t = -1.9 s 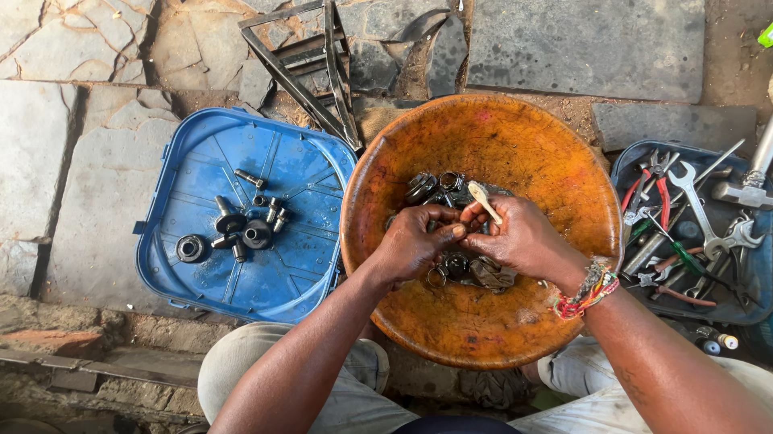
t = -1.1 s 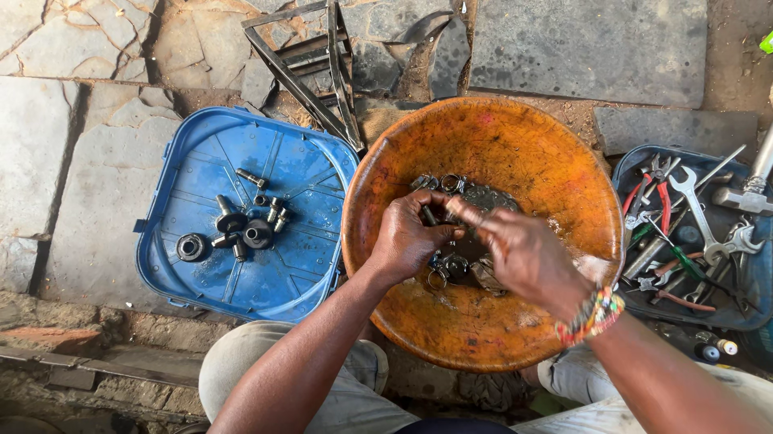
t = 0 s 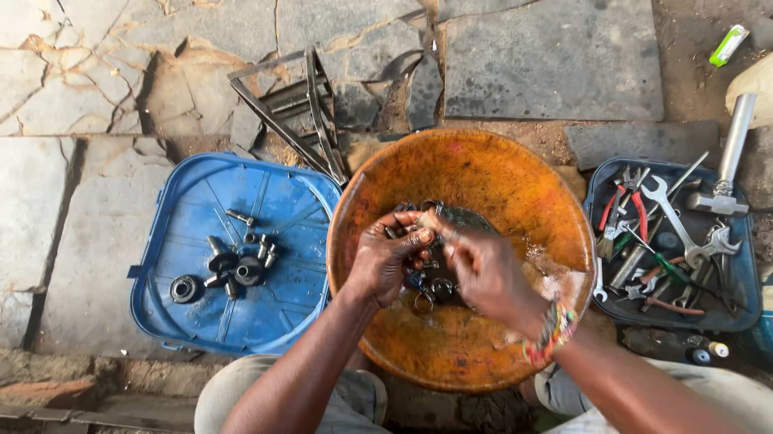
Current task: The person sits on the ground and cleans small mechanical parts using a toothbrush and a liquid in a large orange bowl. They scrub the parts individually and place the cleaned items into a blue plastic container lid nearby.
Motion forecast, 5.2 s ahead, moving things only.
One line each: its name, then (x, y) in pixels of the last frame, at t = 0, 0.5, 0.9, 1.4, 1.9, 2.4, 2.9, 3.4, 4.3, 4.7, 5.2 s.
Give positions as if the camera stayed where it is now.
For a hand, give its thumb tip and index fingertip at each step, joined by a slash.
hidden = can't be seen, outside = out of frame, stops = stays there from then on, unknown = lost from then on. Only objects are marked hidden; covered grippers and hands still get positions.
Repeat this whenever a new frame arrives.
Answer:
cream toothbrush: (449, 236) (462, 222) (456, 223) (457, 224) (463, 227) (454, 237) (461, 225) (453, 221) (445, 233) (462, 215) (454, 221)
metal sleeve bushing: (411, 230) (426, 218) (423, 221) (424, 219) (427, 221) (425, 224) (429, 215) (420, 210) (423, 217) (434, 211) (428, 210)
left hand: (426, 232)/(424, 217) (426, 220)/(433, 208) (428, 221)/(429, 214) (443, 228)/(437, 220) (442, 239)/(440, 211) (433, 230)/(438, 213) (427, 222)/(437, 208) (416, 217)/(433, 214) (428, 222)/(436, 203) (425, 217)/(440, 205) (417, 214)/(433, 207)
right hand: (457, 250)/(434, 213) (462, 238)/(449, 198) (458, 243)/(446, 200) (458, 240)/(440, 219) (468, 243)/(452, 213) (459, 248)/(437, 219) (462, 240)/(446, 205) (459, 242)/(450, 229) (450, 256)/(437, 220) (468, 237)/(455, 201) (461, 236)/(450, 204)

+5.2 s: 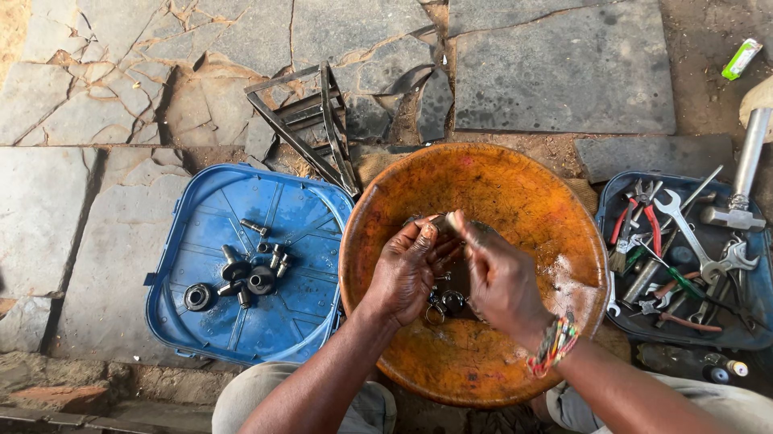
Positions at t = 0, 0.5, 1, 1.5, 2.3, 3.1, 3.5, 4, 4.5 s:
cream toothbrush: (466, 235) (484, 236) (463, 240) (496, 293) (452, 254) (492, 237) (463, 239) stops
metal sleeve bushing: (440, 224) (429, 221) (430, 226) (441, 229) (429, 228) (448, 240) (434, 233) (444, 234) (442, 232)
left hand: (429, 228)/(445, 221) (431, 227)/(425, 216) (424, 225)/(423, 222) (433, 230)/(440, 218) (428, 224)/(434, 233) (445, 245)/(448, 230) (440, 241)/(440, 223) (448, 242)/(453, 222) (445, 239)/(449, 224)
right hand: (473, 251)/(462, 218) (500, 252)/(487, 233) (472, 251)/(459, 233) (467, 261)/(452, 260) (455, 270)/(440, 234) (508, 246)/(495, 233) (480, 259)/(465, 249) (484, 266)/(465, 231) (475, 257)/(465, 236)

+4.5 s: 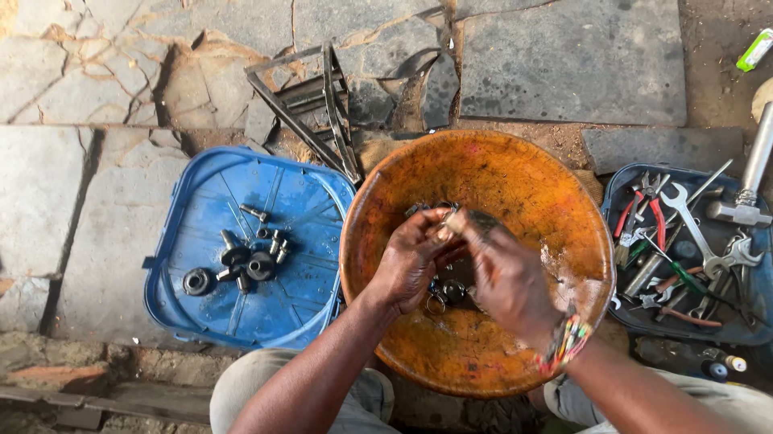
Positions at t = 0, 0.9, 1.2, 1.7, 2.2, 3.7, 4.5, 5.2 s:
cream toothbrush: (469, 234) (470, 230) (469, 239) (495, 234) (549, 274) stops
metal sleeve bushing: (444, 223) (434, 227) (437, 238) (439, 231) (419, 228) (407, 227) (404, 226) (429, 246)
steel pin: hidden hidden hidden hidden hidden hidden (441, 262) (452, 245)
left hand: (448, 231)/(451, 215) (442, 247)/(446, 219) (455, 253)/(456, 230) (448, 247)/(445, 223) (440, 241)/(434, 219) (432, 231)/(422, 220) (427, 228)/(418, 217) (452, 247)/(446, 244)
right hand: (478, 249)/(468, 227) (487, 246)/(476, 239) (486, 257)/(458, 229) (511, 244)/(494, 221) (482, 265)/(480, 246) (458, 260)/(463, 243) (444, 259)/(455, 251) (458, 255)/(462, 236)

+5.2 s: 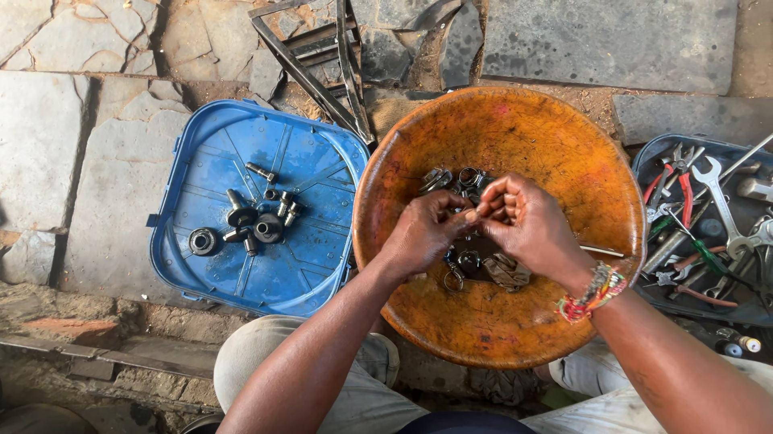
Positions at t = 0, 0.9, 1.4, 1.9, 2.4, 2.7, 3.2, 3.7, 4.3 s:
cream toothbrush: (587, 248) (524, 196) (501, 205) (517, 203) (517, 231) (522, 234) (550, 291) stops
metal sleeve bushing: (449, 213) (443, 205) (443, 200) (447, 201) (467, 212) (462, 208) (471, 199) (477, 193) (491, 199)
steel pin: (473, 213) (479, 196) (474, 190) (481, 194) (491, 208) (530, 184) (506, 195) (497, 195) (474, 194)
left hand: (474, 215)/(468, 212) (470, 210)/(462, 200) (465, 204)/(456, 196) (475, 212)/(468, 200) (477, 209)/(480, 209) (461, 211)/(464, 194) (464, 200)/(452, 201) (479, 209)/(458, 180) (471, 204)/(475, 188)
right hand: (480, 224)/(484, 204) (527, 207)/(523, 199) (516, 229)/(500, 196) (518, 220)/(518, 189) (487, 228)/(482, 219) (517, 194)/(518, 166) (514, 200)/(518, 177) (509, 207)/(498, 186) (513, 205)/(492, 205)

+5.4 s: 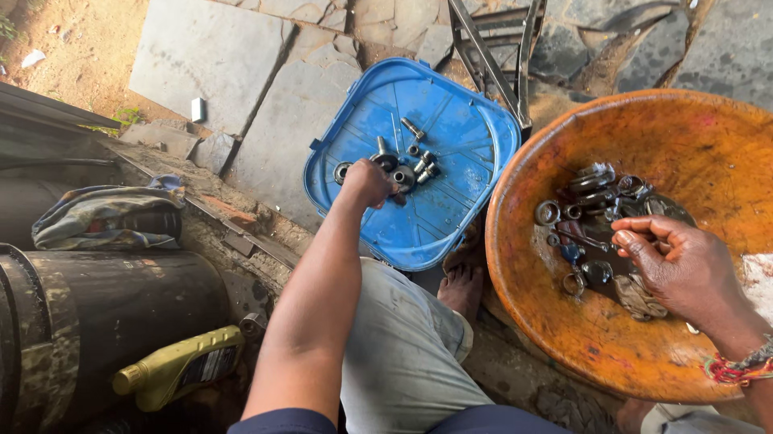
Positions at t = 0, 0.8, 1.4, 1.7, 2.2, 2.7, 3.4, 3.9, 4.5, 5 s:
cream toothbrush: (691, 327) (691, 327) (702, 272) (715, 237) (740, 231) stops
steel pin: hidden hidden hidden hidden hidden hidden (616, 196) (629, 193) (634, 193) (655, 190)
left hand: (393, 181)/(384, 187) (366, 207)/(370, 201) (576, 196)/(568, 176) (611, 186)/(617, 162) (639, 176)/(642, 157) (609, 189)/(607, 183) (634, 207)/(614, 186) (638, 208)/(638, 190) (647, 199)/(651, 187) (644, 198)/(649, 186)
right hand: (624, 243)/(618, 233) (631, 251)/(632, 241) (677, 262)/(669, 251) (659, 267)/(664, 261) (621, 259)/(624, 232) (611, 247)/(612, 230) (623, 216)/(662, 190) (645, 217)/(674, 191) (673, 220)/(680, 193) (671, 218)/(665, 193)

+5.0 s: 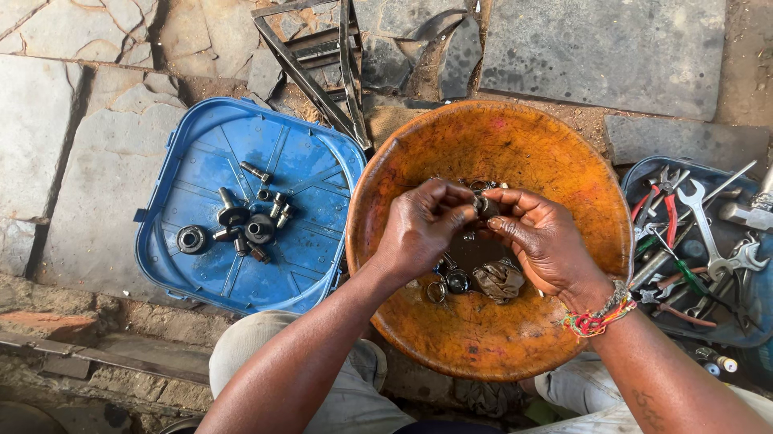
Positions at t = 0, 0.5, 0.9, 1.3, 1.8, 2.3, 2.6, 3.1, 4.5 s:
cream toothbrush: (520, 270) (520, 270) (514, 247) (516, 223) (490, 276) (471, 244) (459, 265) (479, 241) (499, 225)
metal sleeve bushing: (486, 206) (506, 196) (502, 198) (498, 200) stops
steel pin: (475, 203) (450, 174) (439, 179) (434, 182) (433, 179) (422, 227) hidden hidden hidden
left hand: (468, 212)/(470, 199) (427, 170)/(431, 163) (433, 181)/(427, 167) (433, 187)/(414, 183) (425, 182)/(425, 168) (421, 231)/(424, 225) (400, 263)/(407, 256) (397, 257)/(407, 250) (395, 262)/(400, 255)
right hand: (496, 221)/(486, 197) (511, 206)/(503, 194) (510, 225)/(524, 210) (526, 241)/(514, 219) (506, 278)/(487, 271) (470, 266)/(469, 231) (468, 284)/(454, 259) (494, 261)/(473, 236) (507, 233)/(494, 218)

